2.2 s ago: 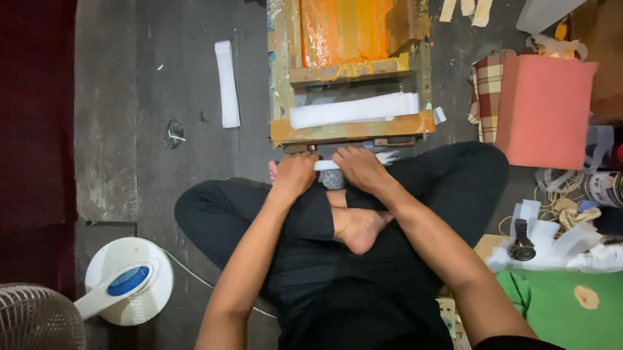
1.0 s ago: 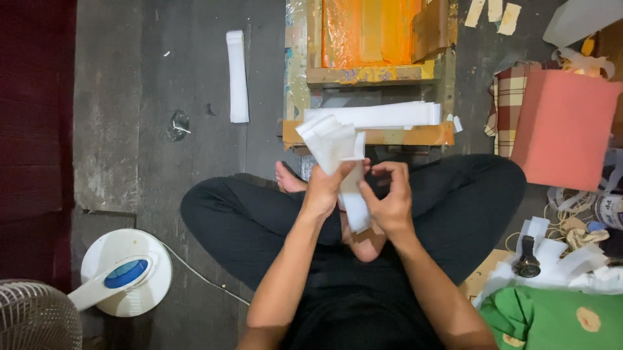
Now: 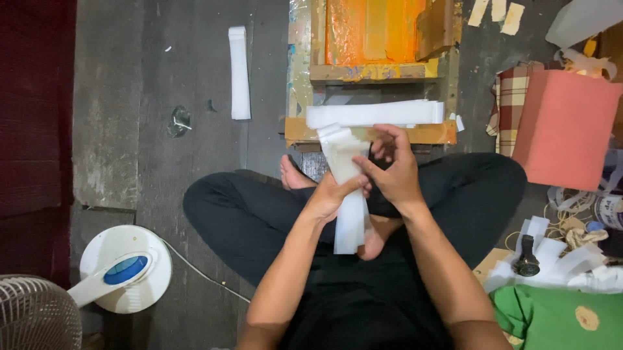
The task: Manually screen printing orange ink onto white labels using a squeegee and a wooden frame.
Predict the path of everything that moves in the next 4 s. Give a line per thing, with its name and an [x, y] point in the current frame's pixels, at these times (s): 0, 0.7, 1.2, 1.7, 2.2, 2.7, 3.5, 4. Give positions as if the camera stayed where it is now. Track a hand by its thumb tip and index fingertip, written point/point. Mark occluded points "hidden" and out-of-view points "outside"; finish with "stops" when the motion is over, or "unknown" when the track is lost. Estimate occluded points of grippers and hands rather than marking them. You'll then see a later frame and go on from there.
bundle of white label strips: [349, 189] [327, 170] [309, 169] [321, 168] [347, 169] [383, 161] [502, 54] [447, 94]
left hand: [365, 180]/[363, 169] [328, 145]/[331, 138] [318, 155]/[314, 134] [323, 152]/[325, 144] [316, 126]/[307, 104] [363, 120]/[355, 97] [360, 116]/[331, 58] [302, 109]/[292, 85]
right hand: [354, 160]/[375, 129] [343, 192]/[345, 167] [358, 194]/[361, 179] [383, 202]/[365, 173] [381, 202]/[386, 185] [410, 197]/[415, 174] [498, 55]/[496, 47] [443, 90]/[451, 88]

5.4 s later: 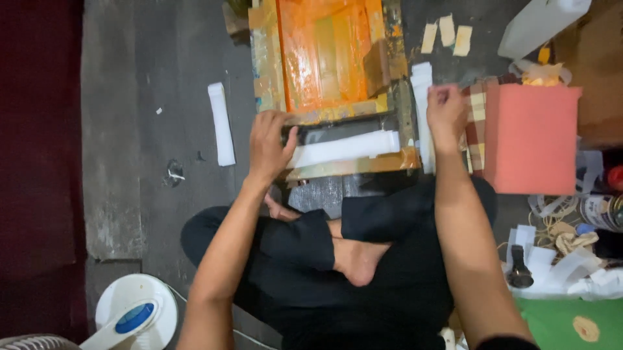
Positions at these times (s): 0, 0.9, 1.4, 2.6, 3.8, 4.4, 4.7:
single white label strip: hidden [346, 142] [351, 167] [346, 170] [326, 102] hidden hidden
wooden printing screen with orange ink: [329, 54] [329, 54] [316, 61] [317, 28] [311, 18] [313, 29] [314, 33]
left hand: [296, 128]/[294, 118] [280, 140]/[277, 128] [282, 143]/[277, 124] [273, 95]/[266, 80] [267, 84]/[261, 66] [273, 99]/[267, 82] [273, 103]/[268, 86]
right hand: [431, 92]/[438, 98] [405, 144]/[405, 138] [412, 158]/[417, 152] [356, 167]/[353, 148] [321, 141]/[321, 118] [317, 135]/[320, 112] [319, 135]/[323, 114]

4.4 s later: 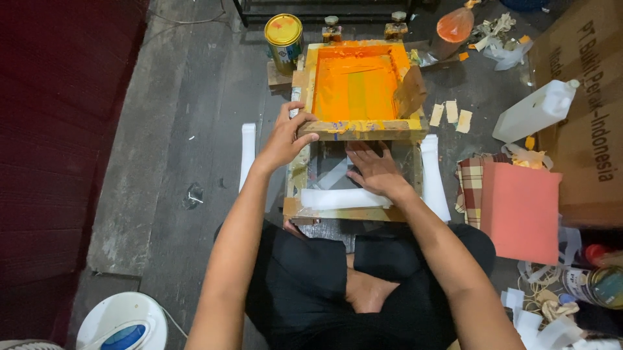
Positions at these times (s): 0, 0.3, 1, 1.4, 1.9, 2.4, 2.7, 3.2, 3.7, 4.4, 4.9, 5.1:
wooden printing screen with orange ink: [359, 86] [359, 89] [353, 109] [358, 106] stops
wooden squeegee: [411, 92] [411, 92] [411, 92] [411, 92] [371, 127] [347, 90] [353, 118] [365, 157] [367, 143] [356, 92] [367, 157] [370, 166]
left hand: [319, 135]/[316, 120] [318, 139]/[316, 124] [316, 170]/[315, 157] [317, 174]/[315, 160] [320, 176]/[308, 150] [320, 173]/[311, 152] [322, 172]/[313, 151] [321, 166]/[318, 149] [322, 168]/[319, 152] [320, 167]/[321, 148] stops
right hand: [346, 172]/[347, 153] [347, 172]/[349, 154] [388, 217]/[391, 202] [405, 169]/[417, 155] [382, 137]/[388, 131] [353, 100]/[349, 95] [359, 125]/[353, 121] [364, 154]/[360, 150] [370, 145]/[366, 137] [355, 100]/[355, 102] [363, 152]/[361, 150] [364, 154]/[362, 154]

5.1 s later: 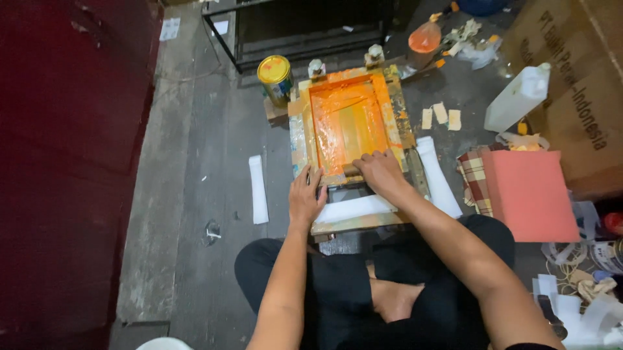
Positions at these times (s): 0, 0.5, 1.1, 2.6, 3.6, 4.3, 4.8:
wooden squeegee: [361, 168] [357, 158] [349, 118] [361, 152] [359, 151] [362, 171] [355, 132]
right hand: [360, 168]/[358, 168] [359, 159]/[356, 159] [345, 117]/[345, 121] [362, 157]/[355, 153] [353, 152]/[348, 154] [361, 170]/[351, 168] [355, 136]/[347, 135]

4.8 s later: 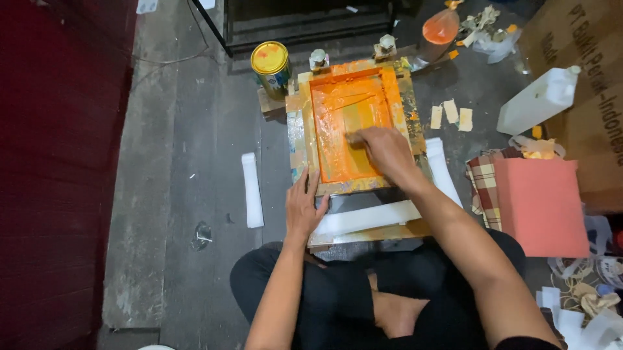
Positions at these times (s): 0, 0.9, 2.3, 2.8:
wooden squeegee: [363, 138] [362, 155] [356, 111] [360, 133]
right hand: [363, 143]/[354, 140] [360, 155]/[351, 154] [362, 116]/[353, 110] [365, 139]/[357, 136]

